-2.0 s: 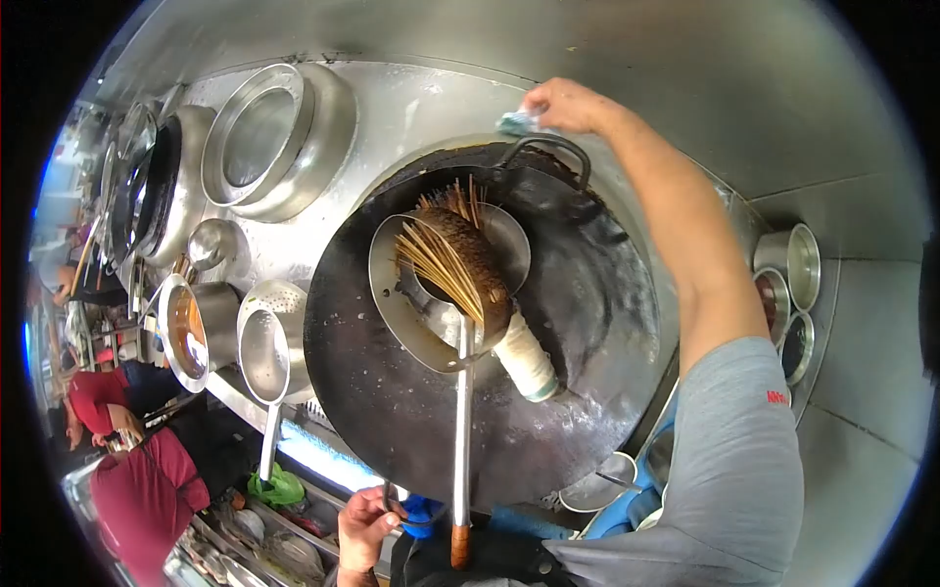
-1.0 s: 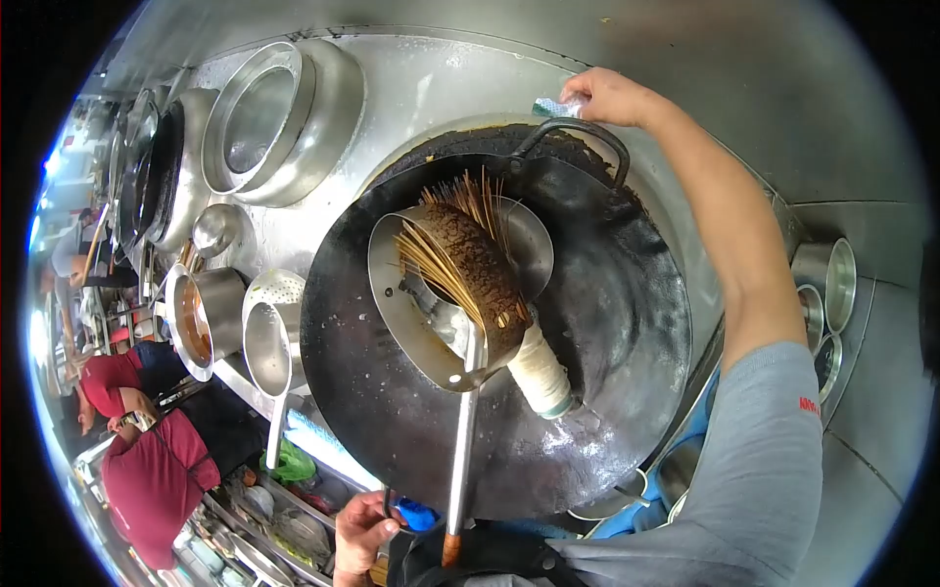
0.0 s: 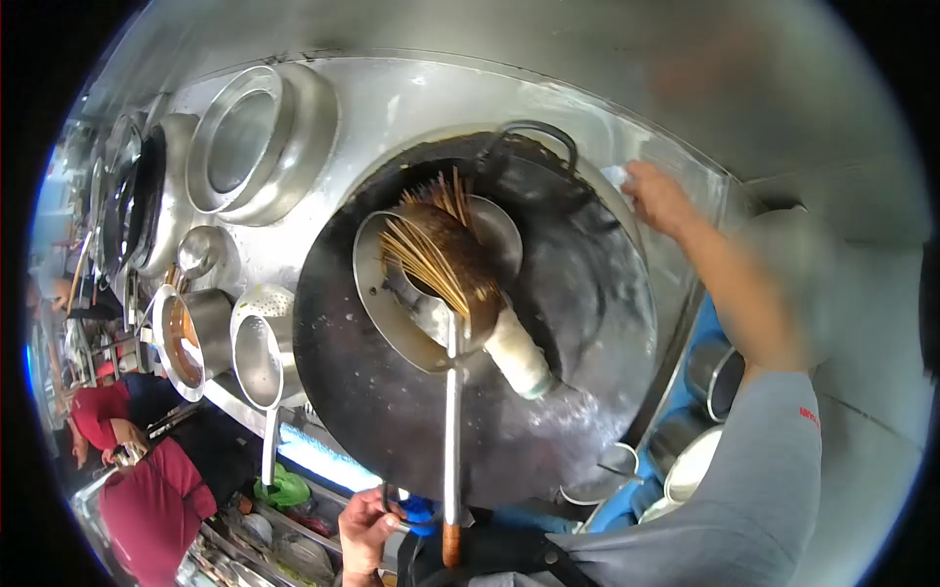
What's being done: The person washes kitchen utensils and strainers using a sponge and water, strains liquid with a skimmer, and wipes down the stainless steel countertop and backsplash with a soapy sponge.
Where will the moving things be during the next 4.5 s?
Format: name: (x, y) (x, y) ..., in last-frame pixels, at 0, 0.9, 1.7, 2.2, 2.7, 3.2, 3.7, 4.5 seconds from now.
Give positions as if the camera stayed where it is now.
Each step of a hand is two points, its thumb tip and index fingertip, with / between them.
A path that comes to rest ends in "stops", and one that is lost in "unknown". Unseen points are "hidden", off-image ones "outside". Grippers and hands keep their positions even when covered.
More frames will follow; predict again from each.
blue-green scouring sponge: (615, 178) (648, 298) hidden hidden (539, 445) (550, 437) (558, 485) hidden
small steel bowl of soapy water: (598, 474) (598, 474) (598, 474) (598, 474) (598, 474) (598, 474) (600, 464) (616, 505)
left hand: (398, 517)/(385, 492) (399, 520)/(387, 491) (392, 521)/(390, 499) (289, 512)/(283, 499) (284, 518)/(279, 506) outside (574, 467)/(563, 441) (581, 501)/(563, 491)
right hand: (634, 189)/(625, 176) (658, 310)/(655, 293) (509, 465)/(526, 446) (499, 440)/(514, 435) (518, 453)/(528, 448) (522, 453)/(529, 443) (548, 501)/(554, 493) (580, 481)/(603, 462)

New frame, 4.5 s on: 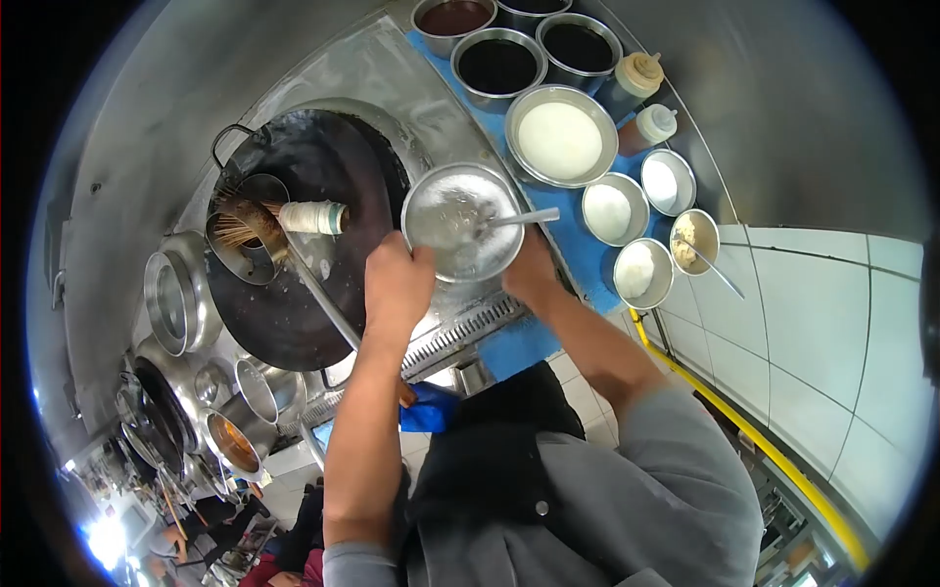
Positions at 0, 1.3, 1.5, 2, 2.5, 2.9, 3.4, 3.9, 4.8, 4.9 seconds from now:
blue-green scouring sponge: hidden (431, 146) (385, 102) (453, 246) (199, 412) (165, 362) (226, 318) (181, 366) (198, 372) (190, 371)
small steel bowl of soapy water: (461, 223) (285, 400) (262, 433) (256, 458) (199, 422) (191, 346) (215, 310) (222, 317) stops
left hand: (419, 247)/(410, 258) (270, 439)/(274, 447) (259, 472)/(266, 484) (263, 488)/(272, 494) (199, 446)/(208, 444) (192, 367)/(199, 367) (217, 338)/(223, 338) (261, 457)/(255, 454) (281, 442)/(277, 440) (279, 440)/(275, 437)
right hand: (507, 261)/(510, 229) (428, 160)/(437, 143) (387, 111)/(393, 102) (464, 245)/(467, 236) (208, 428)/(187, 401) (168, 361)/(163, 351) (231, 325)/(227, 311) (184, 367)/(183, 360) (202, 372)/(204, 371) (195, 373)/(197, 371)

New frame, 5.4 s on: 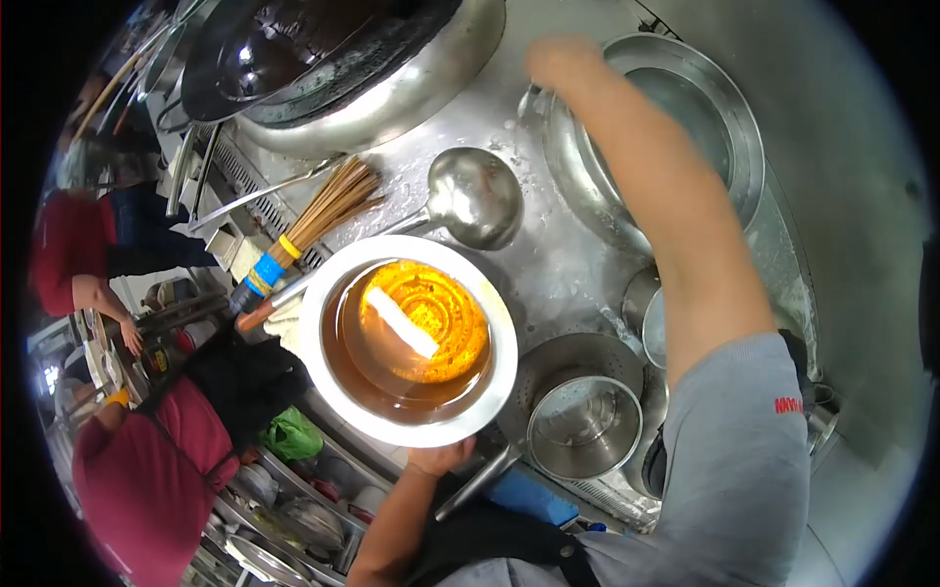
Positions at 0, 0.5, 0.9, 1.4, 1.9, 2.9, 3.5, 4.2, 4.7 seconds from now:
blue-green scouring sponge: (532, 97) (646, 185) (708, 252) (735, 255) (685, 333) (638, 484) (648, 508) (790, 421) (748, 454)
left hand: (466, 432)/(471, 406) (470, 427)/(469, 402) (472, 431)/(475, 417) (480, 437)/(483, 426) (483, 440)/(482, 431) (480, 441)/(476, 434) (480, 433)/(477, 420) (439, 560)/(438, 552) (479, 552)/(476, 545)
right hand: (536, 64)/(542, 66) (741, 108)/(731, 115) (719, 238)/(703, 243) (731, 255)/(738, 256) (680, 353)/(692, 341) (628, 486)/(641, 480) (660, 505)/(662, 502) (787, 431)/(785, 419) (744, 458)/(746, 450)

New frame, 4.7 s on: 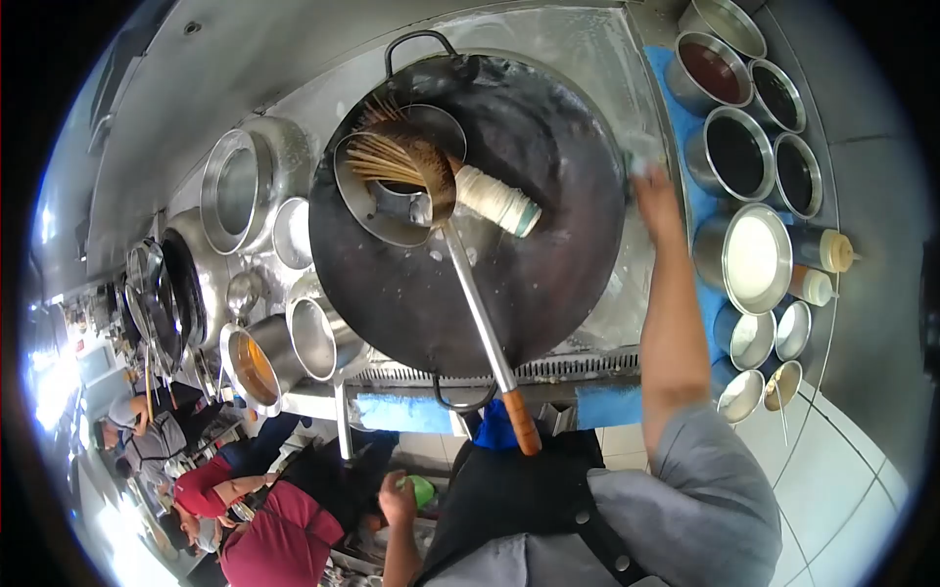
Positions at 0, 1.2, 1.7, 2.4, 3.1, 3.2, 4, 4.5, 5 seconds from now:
blue-green scouring sponge: (639, 164) (333, 248) (287, 230) (250, 23) hidden hidden (183, 31) (232, 4) outside
left hand: (406, 481)/(401, 475) (339, 452)/(331, 439) (301, 416)/(293, 407) (299, 404)/(297, 398) (321, 407)/(308, 394) stops
right hand: (631, 175)/(640, 163) (336, 272)/(346, 234) (293, 241)/(294, 235) (249, 23)/(253, 4) unknown

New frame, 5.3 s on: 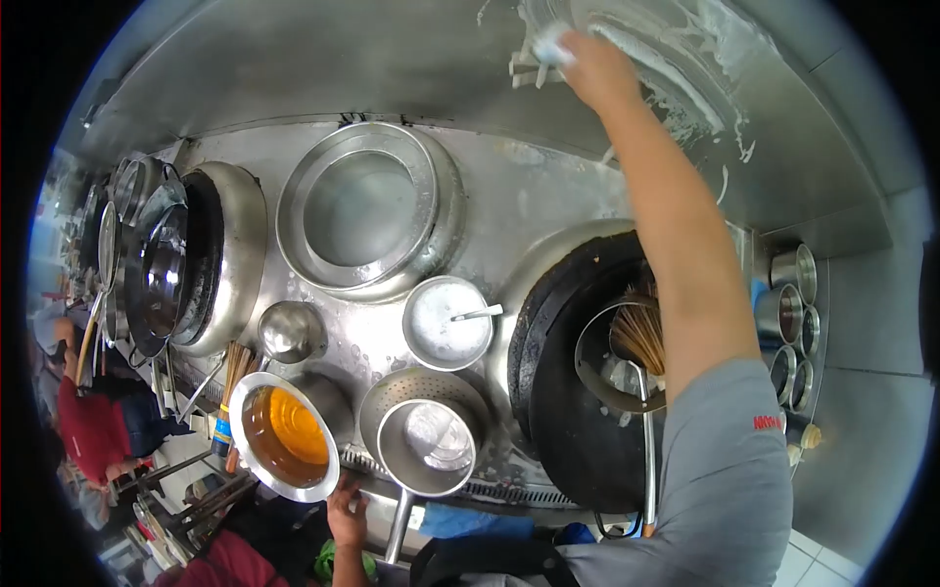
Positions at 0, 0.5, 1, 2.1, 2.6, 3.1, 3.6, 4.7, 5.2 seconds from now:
blue-green scouring sponge: (551, 45) (555, 89) (562, 8) hidden (530, 175) (530, 153) (530, 131) (723, 275) (820, 222)
left hand: (366, 505)/(358, 489) (366, 504)/(359, 487) (365, 501)/(356, 485) (355, 475)/(352, 471) (357, 478)/(354, 478) (360, 479)/(359, 481) (360, 479)/(356, 477) (358, 489)/(355, 488) (479, 562)/(476, 555)
right hand: (567, 60)/(566, 47) (577, 99)/(580, 93) (576, 15)/(584, 4) (553, 153)/(570, 142) (530, 180)/(538, 170) outside (526, 133)/(535, 131) (728, 284)/(732, 267) (814, 232)/(816, 224)

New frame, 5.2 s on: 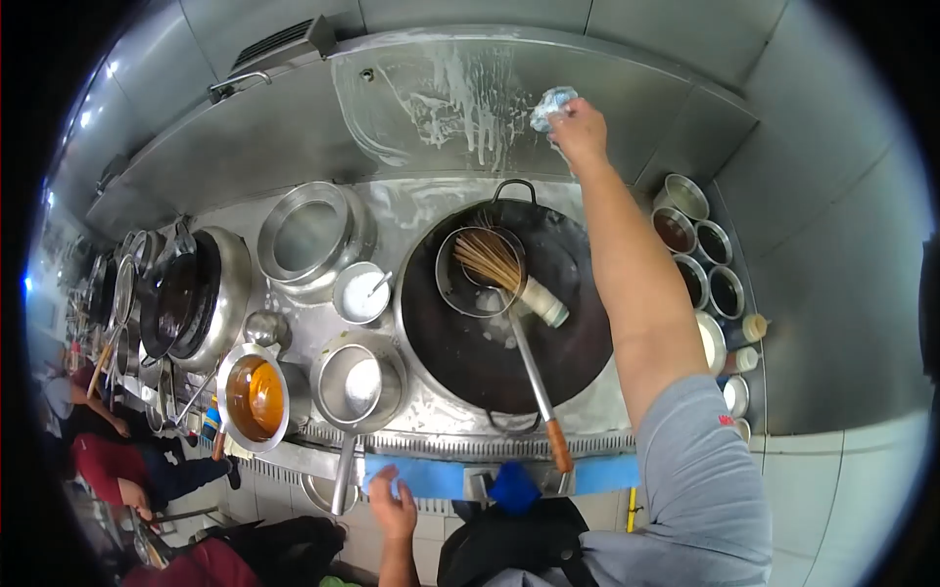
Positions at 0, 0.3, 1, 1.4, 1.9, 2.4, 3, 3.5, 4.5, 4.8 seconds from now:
blue-green scouring sponge: (552, 109) (562, 79) (614, 74) (623, 83) (620, 147) (539, 131) (507, 163) (560, 76) (548, 159) (517, 117)
left hand: (397, 484)/(392, 473) (426, 469)/(410, 456) (428, 467)/(409, 449) (430, 467)/(409, 448) (428, 461)/(408, 445) stops
right hand: (548, 117)/(555, 113) (556, 88)/(563, 81) (612, 78)/(621, 72) (621, 88)/(633, 81) (616, 149)/(630, 146) (537, 141)/(539, 134) (506, 169)/(496, 156) (568, 71)/(576, 58) (541, 144)/(550, 151) (525, 110)/(534, 109)

